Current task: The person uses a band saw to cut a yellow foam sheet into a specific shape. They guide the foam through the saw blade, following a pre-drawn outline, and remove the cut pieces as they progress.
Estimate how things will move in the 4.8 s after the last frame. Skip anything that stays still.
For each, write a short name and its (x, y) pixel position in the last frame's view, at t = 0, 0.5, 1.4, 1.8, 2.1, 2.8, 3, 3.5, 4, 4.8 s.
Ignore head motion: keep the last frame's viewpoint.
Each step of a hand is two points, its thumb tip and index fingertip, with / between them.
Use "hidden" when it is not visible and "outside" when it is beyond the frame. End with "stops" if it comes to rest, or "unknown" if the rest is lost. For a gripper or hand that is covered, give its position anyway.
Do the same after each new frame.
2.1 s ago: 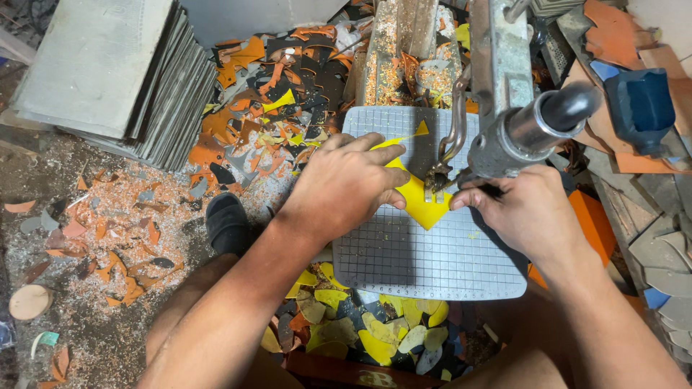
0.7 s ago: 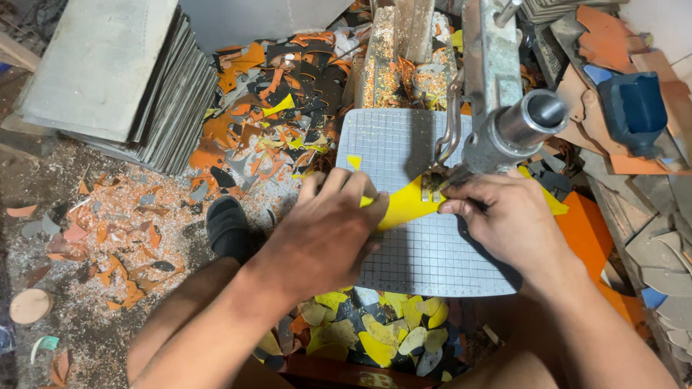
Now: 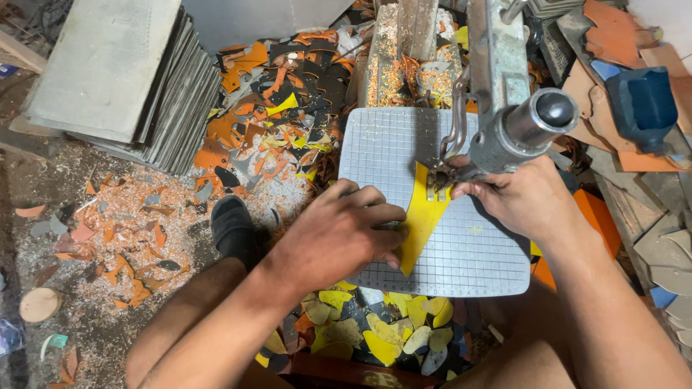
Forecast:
small yellow foam piece: (422, 216) (422, 209) (418, 189) (419, 181) (420, 176) (417, 168) (418, 163) (410, 158) (411, 159) (419, 185)
left hand: (393, 268)/(394, 244) (398, 259)/(393, 235) (401, 241)/(398, 222) (398, 234)/(401, 216) (408, 229)/(404, 214) (418, 227)/(410, 214) (420, 222)/(412, 209) (426, 214)/(410, 204) (387, 190)/(400, 185) (403, 190)/(420, 161)
right hand: (460, 192)/(455, 169) (471, 168)/(462, 157) (419, 255)/(465, 203) (419, 246)/(465, 194) (422, 243)/(461, 185) (434, 238)/(460, 180) (439, 232)/(450, 187) (443, 222)/(448, 170) (449, 212)/(466, 188) (454, 210)/(462, 170)

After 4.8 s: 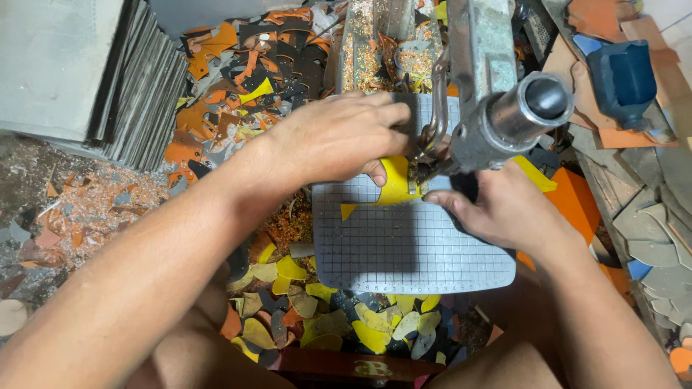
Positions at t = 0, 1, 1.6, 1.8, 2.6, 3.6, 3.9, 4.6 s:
small yellow foam piece: (395, 179) (390, 183) (395, 176) (395, 176) (394, 205) (395, 196) (395, 188) (394, 176)
left hand: (379, 185)/(395, 154) (376, 186)/(381, 142) (378, 188)/(373, 156) (368, 179)/(367, 170) (362, 227)/(382, 200) (366, 218)/(381, 190) (364, 213)/(379, 184) (366, 203)/(383, 169)
right hand: (432, 203)/(439, 161) (432, 188)/(438, 147) (443, 188)/(457, 172) (422, 240)/(434, 209) (434, 276)/(415, 257) (428, 263)/(421, 242) (427, 254)/(422, 233) (431, 233)/(432, 214)

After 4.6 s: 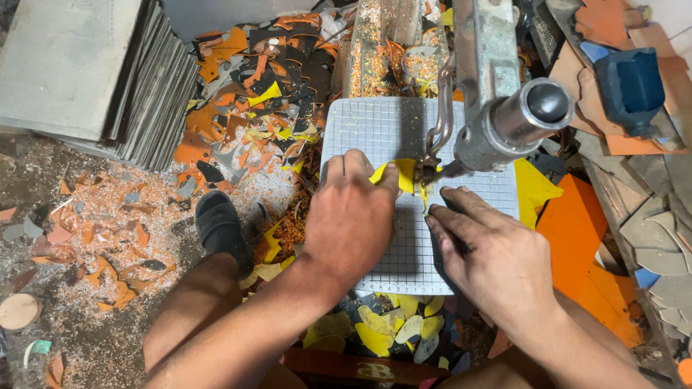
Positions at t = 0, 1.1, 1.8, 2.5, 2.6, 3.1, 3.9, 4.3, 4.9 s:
small yellow foam piece: (400, 173) (378, 176) (362, 187) (330, 263) (350, 330) hidden hidden hidden hidden
large yellow foam sheet: (531, 192) (531, 192) (531, 192) (531, 192) (531, 192) (531, 192) (517, 218) (602, 203) (663, 355)
left hand: (372, 198)/(390, 166) (370, 200)/(361, 173) (350, 212)/(347, 180) (314, 285)/(306, 264) (329, 337)/(336, 307) (292, 325)/(285, 321) (299, 352)/(291, 336) (299, 355)/(289, 334) (348, 367)/(356, 350)
right hand: (436, 228)/(437, 211) (457, 202)/(455, 179) (450, 190)/(452, 176) (569, 138)/(585, 131) (586, 158)/(602, 152) (612, 249)/(606, 237) (472, 242)/(502, 262) (566, 222)/(575, 226) outside/(691, 345)

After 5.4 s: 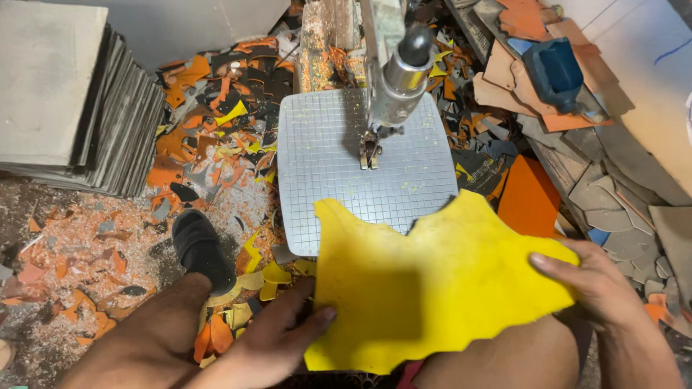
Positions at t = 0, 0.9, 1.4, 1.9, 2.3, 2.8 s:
large yellow foam sheet: (427, 283) (343, 276) (433, 271) (445, 260) (443, 255) (442, 253)
left hand: (330, 316)/(335, 290) (265, 359)/(285, 328) (401, 341)/(406, 288) (447, 324)/(440, 283) (433, 324)/(429, 281) (435, 319)/(434, 275)
right hand: (539, 260)/(524, 255) (433, 271)/(444, 214) (419, 206)/(437, 150) (404, 209)/(425, 138) (400, 207)/(426, 143) (399, 204)/(423, 143)

